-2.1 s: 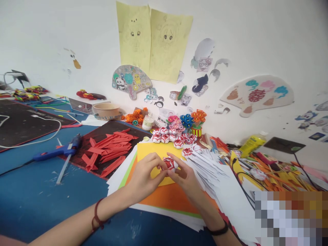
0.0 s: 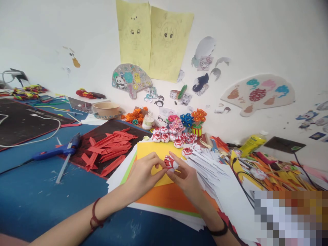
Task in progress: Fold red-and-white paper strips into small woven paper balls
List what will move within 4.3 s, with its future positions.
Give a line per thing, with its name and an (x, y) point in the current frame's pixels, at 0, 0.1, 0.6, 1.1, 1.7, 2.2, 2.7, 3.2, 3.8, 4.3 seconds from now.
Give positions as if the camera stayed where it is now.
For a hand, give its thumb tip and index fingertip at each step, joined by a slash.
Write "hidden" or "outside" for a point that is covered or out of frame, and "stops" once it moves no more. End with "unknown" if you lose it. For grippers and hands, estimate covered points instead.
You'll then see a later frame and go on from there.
right hand: (169, 171)/(171, 151) (168, 171)/(170, 151) (168, 170)/(170, 151) (167, 170)/(170, 154) (170, 170)/(174, 150) (169, 171)/(173, 151) (170, 170)/(174, 148) (171, 169)/(173, 149) (169, 170)/(171, 151) (180, 163)/(168, 152)

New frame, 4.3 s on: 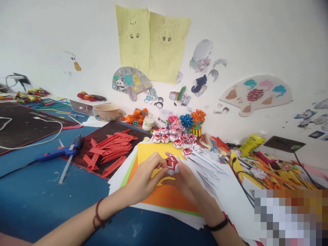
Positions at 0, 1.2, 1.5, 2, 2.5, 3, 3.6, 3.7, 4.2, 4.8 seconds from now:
left hand: (167, 169)/(166, 172) (165, 162)/(163, 166) (164, 161)/(162, 166) (165, 164)/(164, 166) (162, 167)/(162, 166) (166, 162)/(164, 167) (167, 165)/(165, 168) (168, 165)/(165, 169) (165, 161)/(164, 167) (165, 163)/(167, 168)
right hand: (179, 162)/(168, 152) (167, 174)/(169, 156) (169, 171)/(170, 155) (168, 171)/(170, 156) (168, 169)/(170, 155) (169, 170)/(171, 156) (168, 171)/(171, 158) (168, 171)/(171, 158) (172, 167)/(171, 154) (174, 169)/(171, 153)

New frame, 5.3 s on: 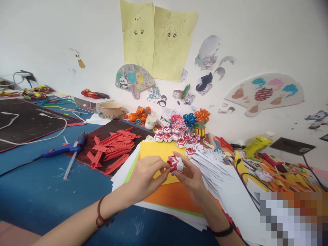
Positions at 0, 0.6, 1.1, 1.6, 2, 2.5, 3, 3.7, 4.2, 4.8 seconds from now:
left hand: (168, 170)/(169, 170) (171, 165)/(170, 170) (171, 164)/(170, 169) (172, 166)/(169, 171) (171, 167)/(169, 173) (168, 165)/(168, 168) (169, 167)/(169, 169) (169, 166)/(168, 168) (165, 168)/(166, 170) (171, 164)/(171, 169)

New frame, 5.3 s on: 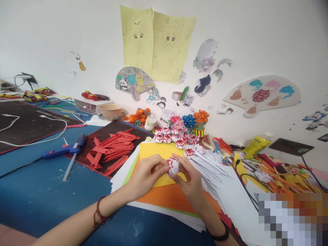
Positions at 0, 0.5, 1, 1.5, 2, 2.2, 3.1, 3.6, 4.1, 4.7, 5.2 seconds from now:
right hand: (172, 173)/(172, 156) (173, 173)/(174, 155) (172, 173)/(173, 156) (173, 170)/(174, 155) (170, 172)/(173, 156) (171, 173)/(174, 156) (172, 173)/(173, 156) (171, 174)/(172, 156) (179, 166)/(175, 152) (176, 170)/(174, 155) (170, 173)/(173, 160)

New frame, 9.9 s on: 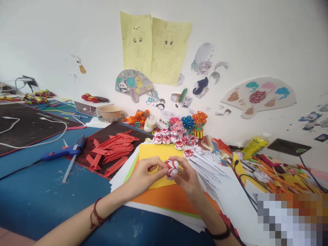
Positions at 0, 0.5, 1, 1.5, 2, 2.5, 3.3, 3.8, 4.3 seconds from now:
left hand: (169, 169)/(168, 173) (168, 170)/(167, 174) (166, 170)/(167, 173) (164, 167)/(166, 168) (162, 169)/(165, 170) (167, 167)/(167, 171) (169, 170)/(169, 172) (167, 169)/(170, 172) (170, 171)/(170, 172)

